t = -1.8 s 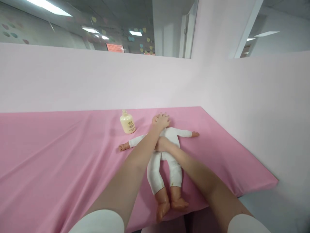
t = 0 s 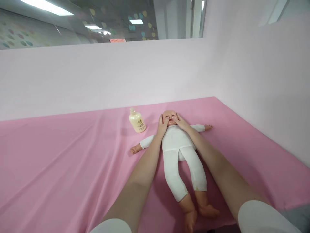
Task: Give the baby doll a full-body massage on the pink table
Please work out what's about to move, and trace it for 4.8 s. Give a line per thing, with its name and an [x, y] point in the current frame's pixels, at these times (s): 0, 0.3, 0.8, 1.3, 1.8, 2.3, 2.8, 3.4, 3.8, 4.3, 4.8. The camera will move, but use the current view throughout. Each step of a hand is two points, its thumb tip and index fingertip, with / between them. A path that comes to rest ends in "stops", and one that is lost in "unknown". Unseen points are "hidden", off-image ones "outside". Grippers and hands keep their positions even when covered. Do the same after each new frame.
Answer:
left hand: [167, 117]/[162, 113] [169, 117]/[168, 112] [170, 117]/[168, 112] [169, 117]/[163, 113] [170, 118]/[167, 113] [170, 117]/[169, 113] [162, 116]/[164, 113] [174, 120]/[164, 111] [165, 116]/[163, 112] [161, 120]/[162, 115] [165, 117]/[164, 115]
right hand: [171, 117]/[175, 112] [171, 116]/[172, 110] [172, 116]/[170, 110] [172, 116]/[173, 114] [173, 117]/[174, 113] [173, 117]/[172, 111] [177, 113]/[175, 113] [171, 118]/[177, 109] [176, 113]/[176, 109] [177, 119]/[174, 114] [173, 118]/[174, 113]

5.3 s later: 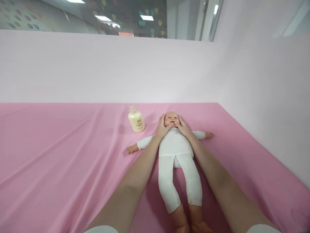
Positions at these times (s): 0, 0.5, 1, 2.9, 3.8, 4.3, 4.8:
left hand: [172, 123]/[166, 114] [171, 123]/[165, 114] [172, 126]/[165, 113] [165, 127]/[165, 114] [167, 119]/[166, 113] [167, 116]/[165, 112] [172, 120]/[171, 114]
right hand: [173, 121]/[177, 114] [170, 127]/[178, 115] [173, 127]/[178, 115] [177, 124]/[176, 115] [174, 123]/[177, 113] [176, 118]/[177, 112] [172, 121]/[169, 113]

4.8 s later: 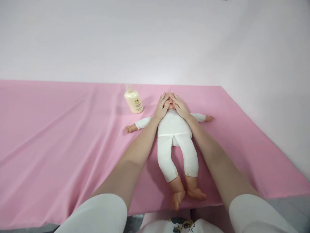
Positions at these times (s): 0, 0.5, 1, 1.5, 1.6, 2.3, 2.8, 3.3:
left hand: [171, 102]/[170, 95] [170, 101]/[164, 94] [170, 101]/[164, 94] [168, 101]/[165, 94] [169, 102]/[169, 95] [169, 101]/[162, 95] [170, 102]/[170, 99] [168, 101]/[161, 95]
right hand: [171, 102]/[168, 95] [172, 100]/[177, 96] [172, 100]/[176, 95] [173, 100]/[176, 95] [173, 101]/[172, 95] [173, 100]/[173, 97] [173, 103]/[171, 101] [172, 101]/[173, 99]

